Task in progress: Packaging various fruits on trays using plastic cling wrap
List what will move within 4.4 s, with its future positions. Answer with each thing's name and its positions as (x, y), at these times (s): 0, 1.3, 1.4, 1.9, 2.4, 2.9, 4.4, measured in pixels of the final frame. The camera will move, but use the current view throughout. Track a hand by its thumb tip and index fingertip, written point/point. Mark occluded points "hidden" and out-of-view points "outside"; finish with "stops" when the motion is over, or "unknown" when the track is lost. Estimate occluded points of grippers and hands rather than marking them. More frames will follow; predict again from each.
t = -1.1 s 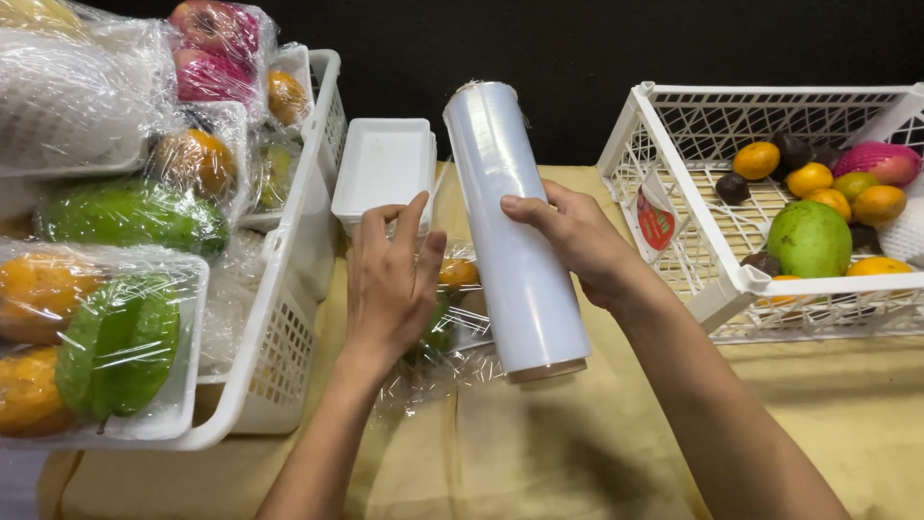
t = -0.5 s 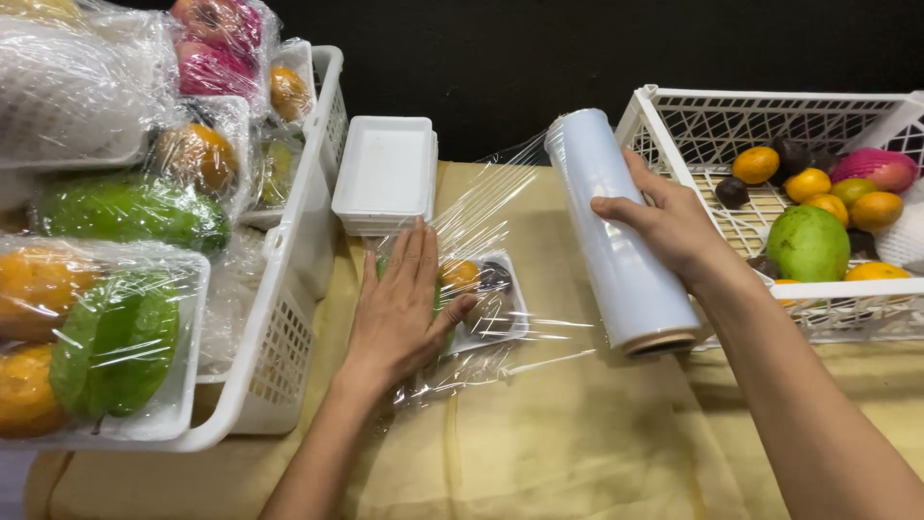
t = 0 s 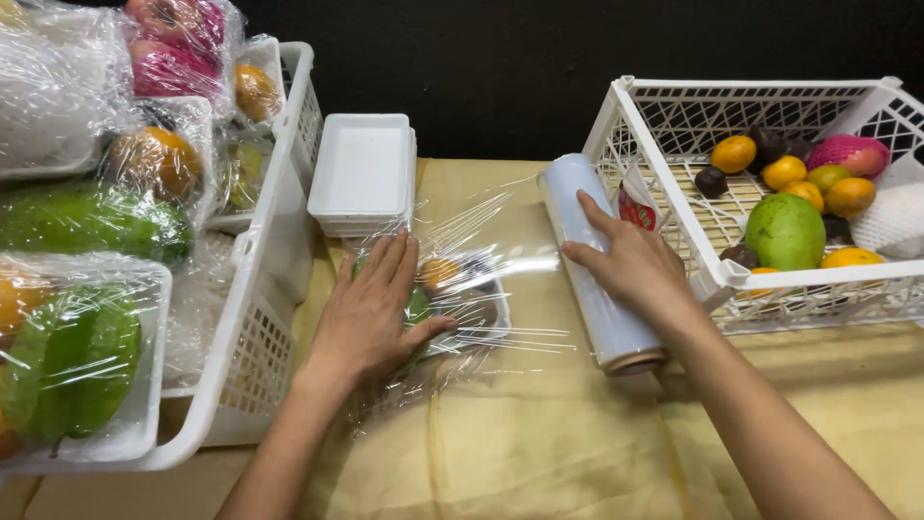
left hand: (456, 324)/(414, 246) (346, 349)/(343, 326) (345, 353)/(347, 329) (358, 362)/(349, 322) (348, 350)/(349, 316) (455, 268)/(443, 242) (573, 295)/(550, 223)
right hand: (565, 244)/(581, 200) (563, 267)/(562, 251) (562, 266)/(561, 251) (561, 263)/(563, 249) (569, 260)/(564, 246) (573, 253)/(562, 249) (586, 256)/(555, 234)

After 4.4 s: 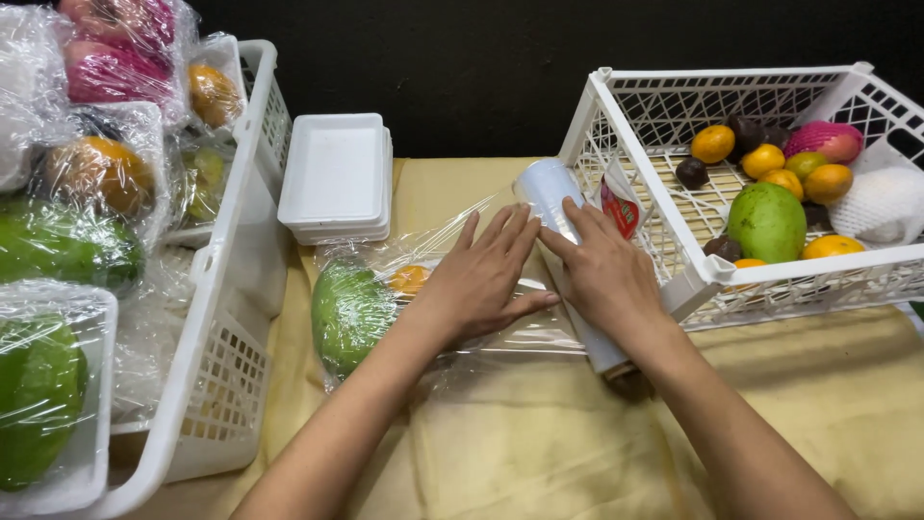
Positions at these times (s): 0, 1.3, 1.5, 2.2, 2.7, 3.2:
left hand: (556, 297)/(530, 222) (546, 341)/(557, 257) (544, 339)/(557, 257) (558, 257)/(594, 230) (526, 265)/(580, 245) (519, 271)/(579, 244)
right hand: (569, 255)/(536, 233) (559, 297)/(554, 294) (553, 299)/(556, 297) (563, 300)/(568, 302) (562, 299)/(564, 295) (550, 318)/(560, 310)

